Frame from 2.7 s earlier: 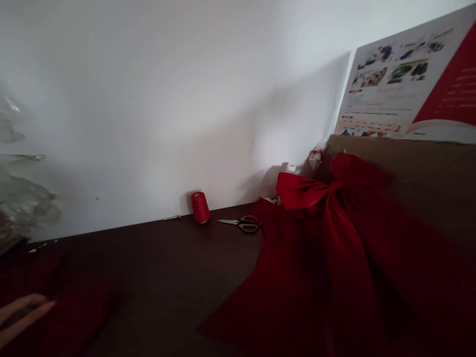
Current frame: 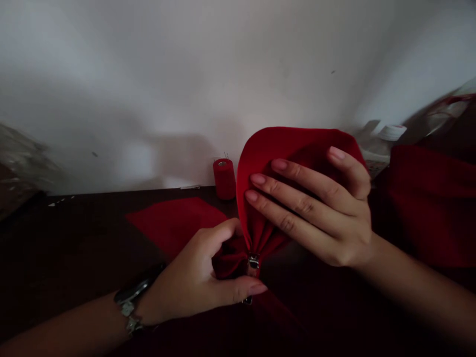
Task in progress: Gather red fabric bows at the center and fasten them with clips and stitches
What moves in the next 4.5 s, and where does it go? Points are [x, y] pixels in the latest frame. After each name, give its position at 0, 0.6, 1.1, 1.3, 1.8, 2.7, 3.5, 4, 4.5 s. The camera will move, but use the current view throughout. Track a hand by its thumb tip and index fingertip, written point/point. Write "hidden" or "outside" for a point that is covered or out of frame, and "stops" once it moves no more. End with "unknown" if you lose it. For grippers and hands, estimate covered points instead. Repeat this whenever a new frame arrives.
gathered red fabric bow with metal clip: [249, 223] [230, 228] [235, 237] [237, 237] [237, 238] [241, 244] [246, 248] [249, 265] [245, 285]
left hand: [261, 279]/[257, 244] [258, 256]/[249, 238] [256, 263]/[253, 247] [258, 260]/[256, 244] [258, 259]/[251, 245] [259, 265]/[252, 252] [260, 271]/[262, 236] [258, 304]/[270, 250] [247, 340]/[265, 290]
right hand: [278, 211]/[250, 205] [262, 203]/[246, 199] [261, 211]/[258, 209] [261, 213]/[258, 212] [262, 221]/[265, 218] [282, 229]/[264, 220] [286, 257]/[275, 234] [289, 262]/[291, 267] [291, 278]/[284, 294]

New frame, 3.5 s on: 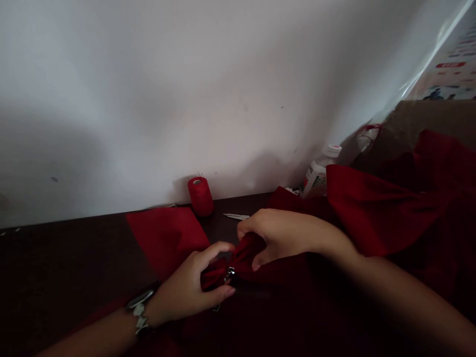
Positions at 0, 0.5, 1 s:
gathered red fabric bow with metal clip: [219, 266] [221, 283] [215, 305]
left hand: [233, 288]/[236, 251] [229, 324]/[243, 265] outside/[237, 308]
right hand: [256, 270]/[246, 248] [257, 274]/[259, 279] [257, 289]/[251, 306]

